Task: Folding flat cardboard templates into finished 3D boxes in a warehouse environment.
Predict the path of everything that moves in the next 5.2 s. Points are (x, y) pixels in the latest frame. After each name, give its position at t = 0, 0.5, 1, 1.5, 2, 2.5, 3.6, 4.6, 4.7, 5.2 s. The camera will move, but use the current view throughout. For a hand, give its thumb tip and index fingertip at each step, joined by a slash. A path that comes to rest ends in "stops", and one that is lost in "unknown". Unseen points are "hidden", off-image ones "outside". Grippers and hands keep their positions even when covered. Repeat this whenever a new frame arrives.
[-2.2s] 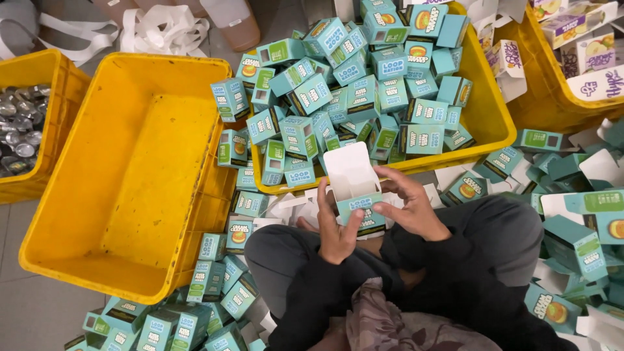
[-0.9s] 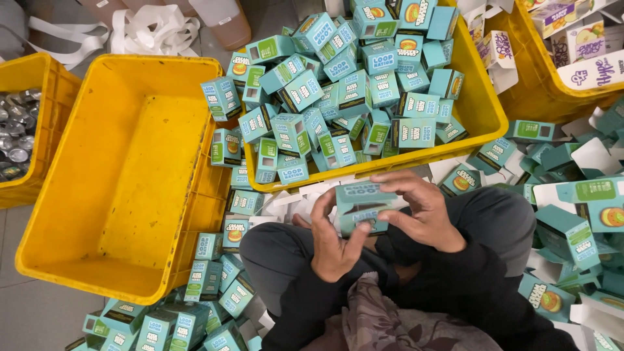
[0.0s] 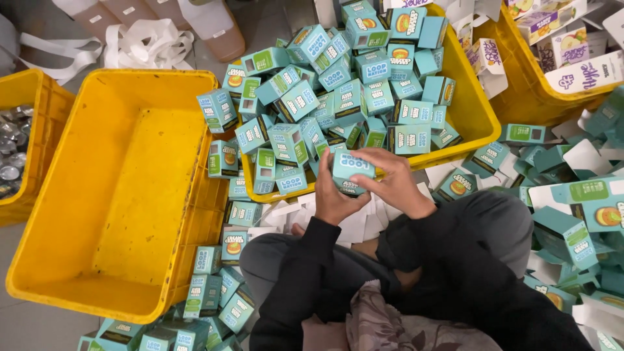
teal cream cracker carton: (353, 172) (344, 169) (339, 168) (336, 171) (337, 171) (339, 172) (338, 172) (351, 182) stops
left hand: (367, 190)/(328, 149) (355, 184)/(320, 147) (353, 182)/(311, 147) (354, 181)/(302, 149) (353, 183)/(302, 151) (350, 188)/(305, 150) (353, 187)/(305, 147) (363, 195)/(317, 151) stops
right hand: (353, 178)/(351, 153) (344, 163)/(338, 151) (342, 163)/(332, 151) (346, 158)/(331, 146) (351, 163)/(335, 146) (348, 161)/(341, 153) (351, 167)/(338, 152) (341, 177)/(327, 161) (340, 177)/(327, 161) (341, 178)/(329, 168)

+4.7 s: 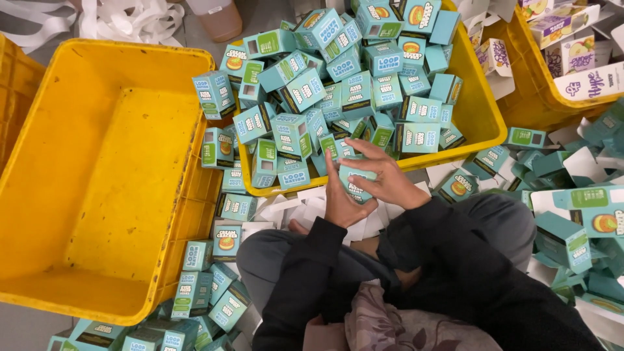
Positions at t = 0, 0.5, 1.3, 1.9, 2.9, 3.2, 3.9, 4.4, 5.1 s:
teal cream cracker carton: (358, 181) (357, 181) (357, 178) (471, 124) (477, 126) stops
teal cream cracker carton: (587, 210) (587, 210) (587, 210) (587, 210) (593, 206) (587, 154) (394, 225) (382, 202) (413, 183)
left hand: (374, 197)/(326, 150) (374, 197)/(325, 151) (378, 194)/(325, 156) (392, 205)/(374, 172) (379, 194)/(368, 172) (400, 205)/(391, 180) (417, 228)/(413, 196) (383, 194)/(375, 195) (410, 216)/(389, 189)
right hand: (350, 178)/(338, 161) (352, 179)/(340, 168) (364, 183)/(364, 173) (481, 137)/(508, 104) (614, 201)/(612, 186) outside (410, 202)/(406, 218) (429, 203)/(422, 194) (428, 201)/(432, 188)

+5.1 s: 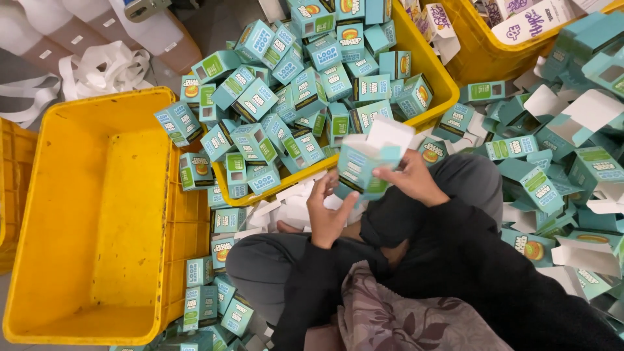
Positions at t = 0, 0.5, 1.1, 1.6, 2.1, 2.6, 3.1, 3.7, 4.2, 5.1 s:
teal cream cracker carton: (367, 164) (349, 169) (362, 185) (358, 210) (353, 210) (353, 210) (353, 212) (348, 211) (350, 214) (474, 115)
left hand: (359, 193)/(338, 173) (363, 187)/(332, 168) (365, 195)/(330, 158) (362, 207)/(341, 175) (376, 213)/(336, 173) (376, 212)/(332, 177) (375, 213)/(326, 175) (372, 210)/(320, 172) (372, 217)/(324, 172) (321, 199)/(317, 184)
right hand: (377, 176)/(378, 164) (369, 163)/(386, 120) (365, 180)/(376, 134) (361, 181)/(365, 181) (354, 183)/(369, 173) (354, 172)/(352, 168) (360, 173)/(349, 173) (355, 194)/(349, 178) (353, 196)/(342, 182) (515, 102)/(531, 83)

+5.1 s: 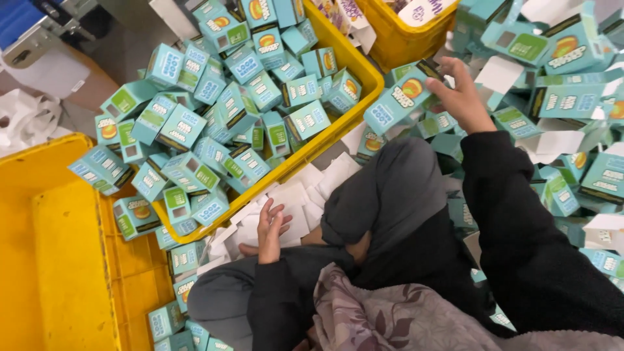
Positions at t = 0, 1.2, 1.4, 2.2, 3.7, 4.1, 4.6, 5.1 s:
teal cream cracker carton: (403, 98) (438, 78) (399, 88) (397, 108) stops
teal cream cracker carton: (571, 49) (571, 49) (571, 49) (469, 56) (241, 217) (243, 219) (250, 217) (265, 221)
white folded cardboard insert: hidden hidden hidden hidden hidden (289, 200) (298, 189) (318, 155)
left hand: (278, 215)/(273, 200) (281, 212)/(276, 200) (281, 211)/(275, 199) (280, 211)/(275, 200) (252, 210)/(235, 211) (256, 209)/(243, 212) (266, 214)/(248, 209) (291, 221)/(258, 204)
right hand: (429, 82)/(438, 61) (468, 102)/(465, 65) (429, 121)/(412, 99) (482, 85)/(502, 49) (310, 203)/(306, 185) (298, 213)/(287, 185) (304, 205)/(303, 182) (324, 172)/(315, 156)

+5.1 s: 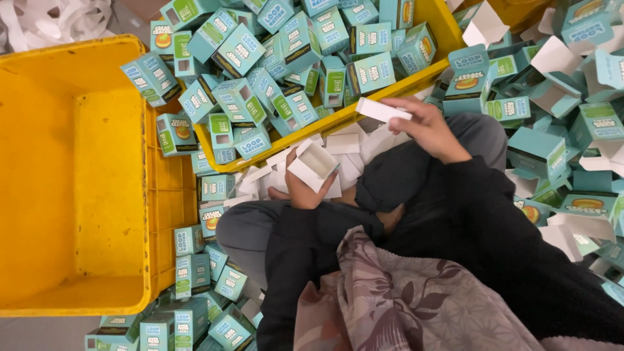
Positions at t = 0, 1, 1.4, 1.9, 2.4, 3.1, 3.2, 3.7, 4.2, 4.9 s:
teal cream cracker carton: (314, 167) (318, 176) (316, 177) (317, 178) (315, 179) (320, 170) (320, 171) (316, 173) (312, 171) (323, 168)
white folded cardboard insert: (383, 111) (321, 170) hidden hidden hidden hidden hidden hidden hidden hidden
left hand: (334, 175)/(305, 148) (334, 170)/(311, 155) (327, 172)/(316, 161) (324, 172)/(317, 164) (282, 197)/(318, 156) (327, 191)/(315, 166) (327, 191)/(313, 168) (327, 187)/(310, 168) (329, 179)/(310, 166) (336, 168)/(310, 162)
right hand: (385, 131)/(379, 111) (327, 189)/(318, 175) (326, 188)/(319, 184) (329, 193)/(332, 184) (334, 174)/(337, 180) (337, 170)/(314, 167) (338, 169)/(312, 168) (325, 173)/(326, 178) (319, 174)/(322, 179) (330, 177)/(330, 177)

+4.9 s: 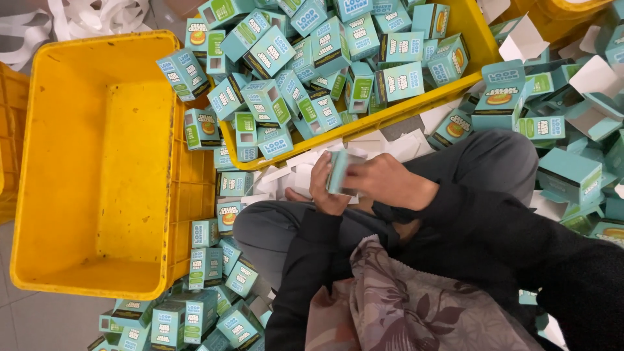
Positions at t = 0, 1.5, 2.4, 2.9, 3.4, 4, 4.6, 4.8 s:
teal cream cracker carton: (342, 173) (359, 185) (362, 186) (361, 184) (361, 184) (365, 181) stops
left hand: (355, 172)/(330, 165) (368, 212)/(347, 185) (382, 196)/(323, 166) (384, 191)/(316, 166) (384, 192)/(314, 162) (386, 190)/(343, 160) (386, 186)/(354, 176) (388, 186)/(350, 176)
right hand: (348, 181)/(348, 181) (384, 202)/(372, 183) (375, 176)/(367, 163) (368, 181)/(362, 171) (373, 180)/(366, 175) (374, 188)/(364, 173) (367, 188)/(357, 174) (369, 187)/(366, 173)

